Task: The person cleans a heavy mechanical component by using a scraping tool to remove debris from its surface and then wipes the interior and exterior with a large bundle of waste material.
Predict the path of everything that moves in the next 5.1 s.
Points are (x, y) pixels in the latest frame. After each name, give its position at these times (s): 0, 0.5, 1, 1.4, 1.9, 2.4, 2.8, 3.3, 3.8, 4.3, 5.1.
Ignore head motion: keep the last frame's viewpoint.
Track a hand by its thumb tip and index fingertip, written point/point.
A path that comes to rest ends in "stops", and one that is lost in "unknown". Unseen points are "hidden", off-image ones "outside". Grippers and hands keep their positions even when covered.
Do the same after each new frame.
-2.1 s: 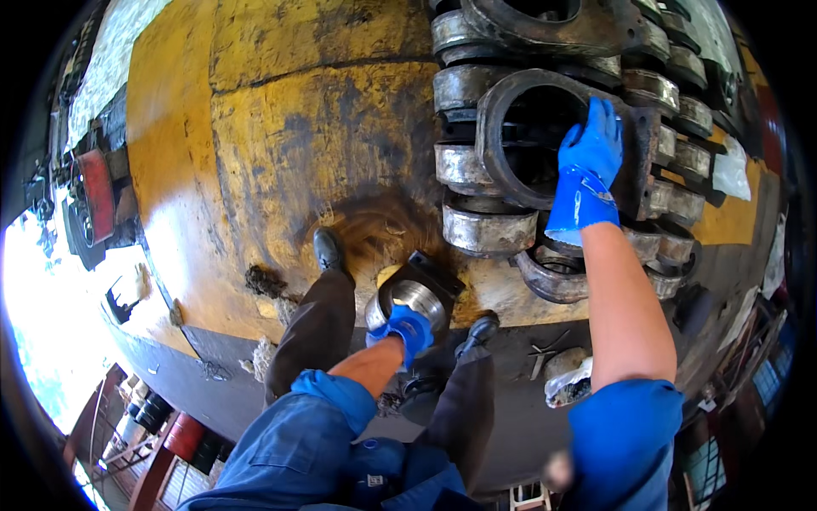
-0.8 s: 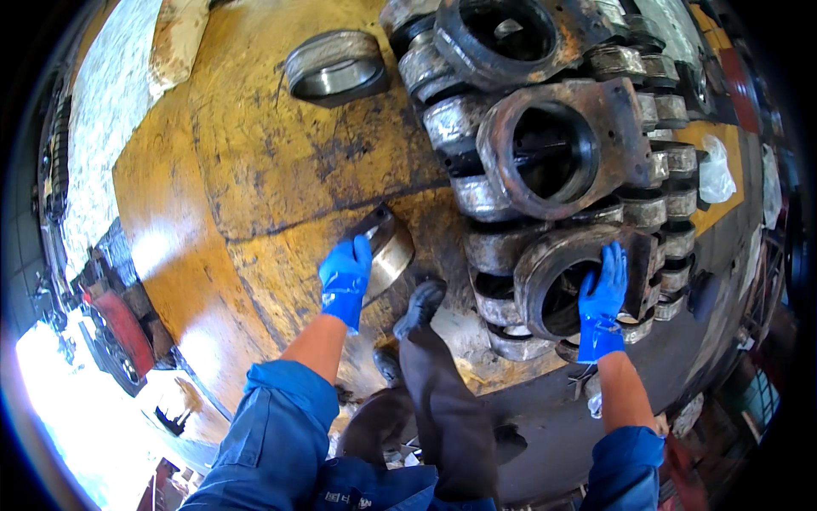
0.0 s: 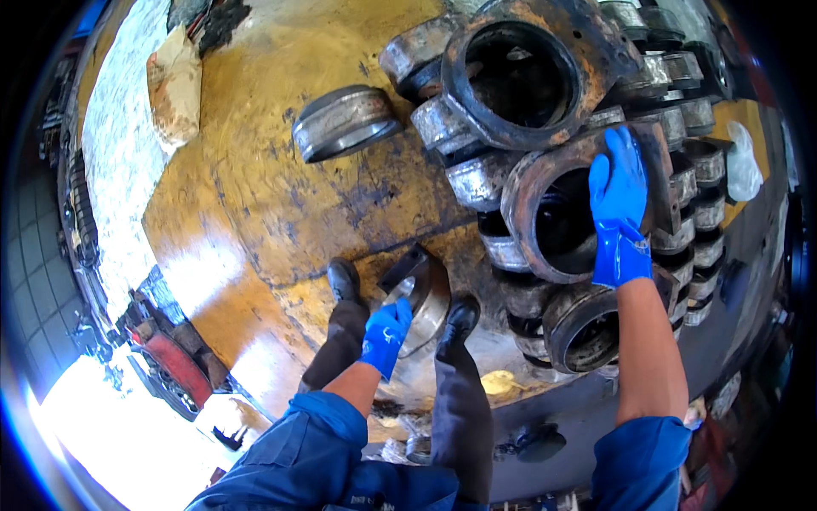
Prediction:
clean bearing housing with shiny bore: (415, 294) (405, 286) (386, 198) (377, 179) stops
left hand: (403, 305)/(402, 317) (413, 289)/(403, 305) (390, 196)/(383, 208) (339, 168)/(347, 163) (327, 216)/(343, 213) (369, 285)/(373, 278) (449, 315)/(458, 297) (550, 364)/(580, 342) (537, 355)/(574, 336) (535, 343)/(567, 326) (504, 388)/(491, 382)
right hand: (600, 156)/(612, 133) (599, 165)/(611, 138) (599, 165)/(610, 137) (608, 170)/(617, 144) (595, 162)/(609, 138) (594, 158)/(612, 136) (545, 380)/(568, 362) (610, 367)/(632, 360) (600, 364)/(634, 345) (599, 357)/(635, 339) (606, 352)/(640, 337)

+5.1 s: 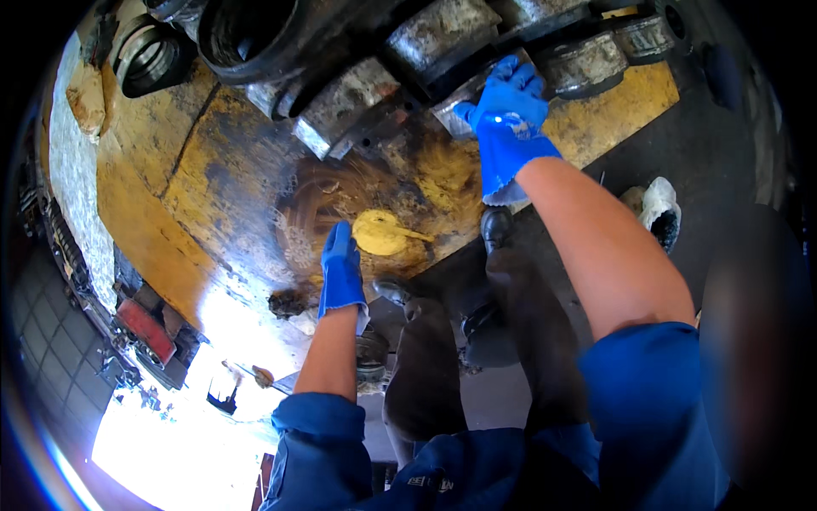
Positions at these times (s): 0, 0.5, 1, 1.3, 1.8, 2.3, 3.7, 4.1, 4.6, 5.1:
grimy bearing housing with flat base: (349, 109) (349, 109) (331, 108) (352, 125) (370, 214) (359, 222) (361, 231) stops
flat steel scraper blade: (596, 231) (596, 231) (596, 231) (596, 231) (596, 231) (596, 231) hidden hidden (407, 75) (369, 28)
short steel rod with flat head: (588, 213) (588, 213) (588, 213) (588, 213) (588, 213) (588, 213) (588, 247) (703, 226) (469, 326) hidden
left hand: (346, 222)/(343, 225) (309, 172)/(345, 148) (288, 139)/(302, 98) (302, 156)/(320, 120) (372, 241)/(365, 221) (305, 258)/(314, 238) (298, 328)/(302, 300) (403, 323)/(427, 290) (394, 357)/(418, 337) (278, 418)/(267, 395)
right hand: (464, 102)/(516, 55) (457, 98)/(511, 45) (450, 88)/(507, 33) (456, 87)/(509, 37) (465, 89)/(506, 44) (552, 248)/(552, 250) (607, 242)/(606, 247) (679, 291)/(661, 281) (459, 382)/(442, 367) (357, 301)/(324, 288)

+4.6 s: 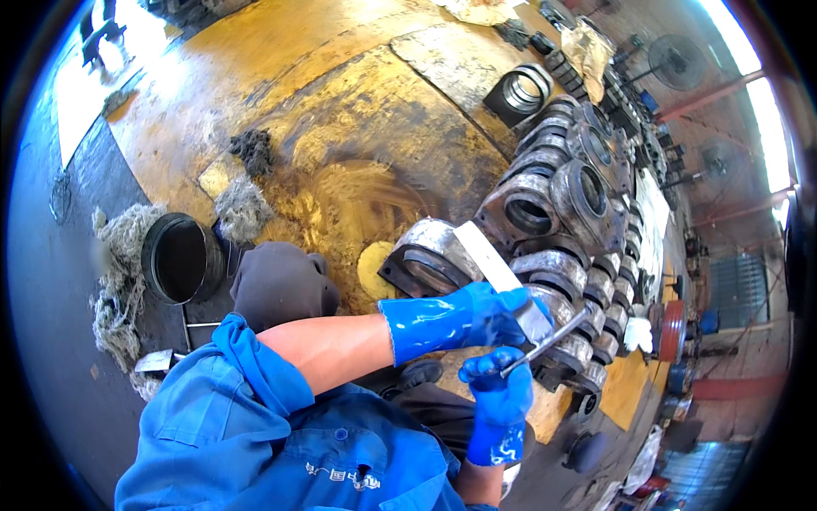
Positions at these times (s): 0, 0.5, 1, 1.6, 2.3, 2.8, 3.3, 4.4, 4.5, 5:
flat steel scraper blade: (498, 275) (553, 247) (531, 261) (507, 274) (448, 322) (432, 323) (419, 327) (415, 318) (417, 320) (430, 319)
short steel rod with flat head: (546, 342) hidden hidden (530, 338) (440, 387) (444, 369) (430, 375) (417, 350) hidden hidden
left hand: (526, 295)/(539, 308) (485, 138)/(501, 145) (390, 69)/(415, 68) (412, 85)/(430, 72) (446, 111)/(469, 117) (472, 139)/(479, 144) (469, 140)/(484, 142) (468, 145)/(476, 144) (468, 152)/(475, 149) (492, 169)/(495, 163)
right hand: (530, 364)/(500, 351) (540, 258)/(535, 233) (509, 207)/(481, 200) (527, 292)/(512, 277) (461, 378)/(467, 339) (447, 365)/(465, 339) (445, 373)/(449, 340) (437, 339)/(426, 319) (443, 339)/(430, 322) (447, 340)/(433, 320)

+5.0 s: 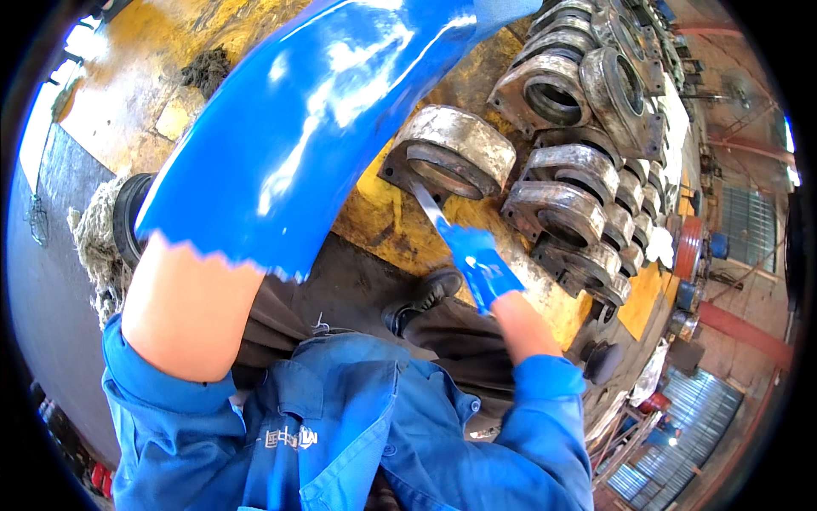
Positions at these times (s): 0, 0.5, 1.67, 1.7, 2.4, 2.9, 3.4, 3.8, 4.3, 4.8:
flat steel scraper blade: (433, 211) (404, 210) (391, 211) (379, 207) (422, 224) (387, 193) (402, 215) (385, 209) (406, 216) (405, 223)
short steel rod with flat head: hidden hidden (344, 223) (343, 222) (419, 270) (391, 246) (385, 248) (351, 229) (393, 262) (378, 242)
left hand: (520, 24)/(516, 19) (476, 9)/(470, 3) (480, 2)/(483, 3) (485, 3)/(489, 4) outside/(471, 2) (507, 22)/(501, 17) (532, 54)/(524, 39) (501, 66)/(486, 53) (515, 59)/(508, 43) (524, 47)/(506, 33)
right hand: (456, 244)/(438, 222) (422, 238)/(409, 214) (373, 228)/(389, 209) (366, 229)/(382, 209) (435, 249)/(423, 223) (397, 220)/(399, 217) (395, 225)/(397, 206) (384, 210)/(380, 217) (409, 244)/(403, 225) (402, 236)/(404, 225)

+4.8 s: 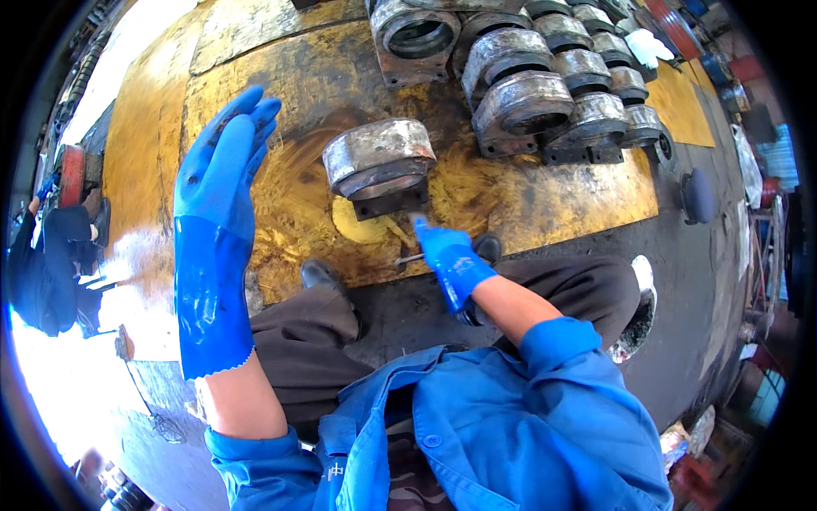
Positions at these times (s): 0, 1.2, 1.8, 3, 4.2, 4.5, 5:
grimy bearing housing with flat base: (380, 166) (396, 170) (386, 170) (286, 209) (286, 213) (299, 216) (305, 208)
flat steel scraper blade: (420, 227) hidden (457, 199) hidden (409, 209) (420, 200) (463, 136)
short steel rod with flat head: (411, 258) (436, 206) (464, 214) (423, 220) (416, 229) (433, 227) (503, 153)
left hand: (241, 116)/(254, 97) (423, 171)/(429, 129) (421, 123)/(395, 126) (250, 170)/(245, 165) (329, 205)/(330, 212) (353, 191)/(352, 199) (363, 189)/(368, 195)
right hand: (424, 240)/(423, 229) (423, 210)/(424, 200) (446, 210)/(452, 206) (407, 222)/(410, 209) (405, 231)/(407, 221) (421, 227)/(420, 218) (480, 159)/(471, 145)

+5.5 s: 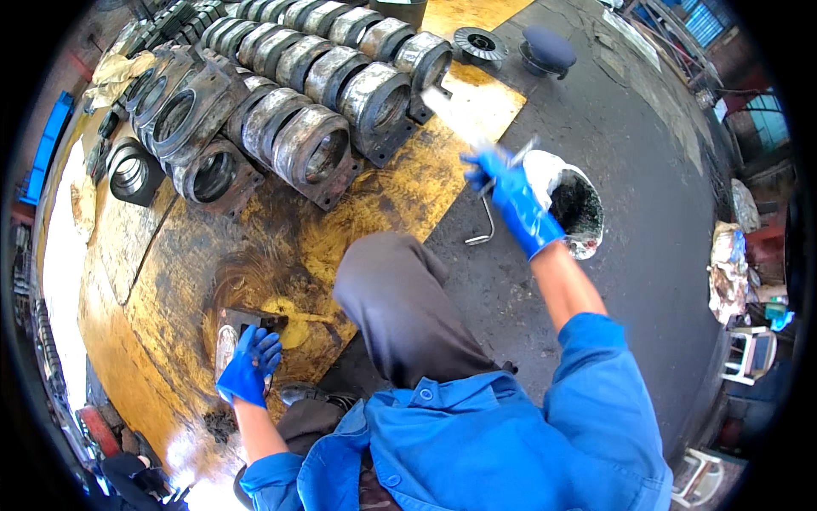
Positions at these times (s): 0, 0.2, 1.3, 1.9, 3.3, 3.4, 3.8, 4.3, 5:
flat steel scraper blade: (457, 121) (457, 209) (421, 209) stops
short steel rod with flat head: (511, 166) (484, 233) (460, 244) hidden hidden hidden hidden hidden hidden
L-shaped hex key: (489, 222) (489, 222) (486, 216) hidden (303, 324) (296, 321) (302, 312) (290, 306) (289, 313)
left hand: (248, 330)/(265, 330) (212, 340)/(228, 337) (169, 387)/(176, 372) (163, 343)/(168, 336) (157, 356)/(155, 343) (157, 352)/(159, 337) (152, 344)/(151, 335) (182, 338)/(178, 332) (222, 312)/(233, 331)
right hand: (485, 150)/(474, 149) (465, 221)/(458, 220) (488, 241)/(481, 251) (304, 114)/(292, 111) (324, 326)/(327, 334) (316, 323)/(320, 334) (315, 301)/(316, 324) (295, 305)/(289, 317) (293, 317)/(288, 318)

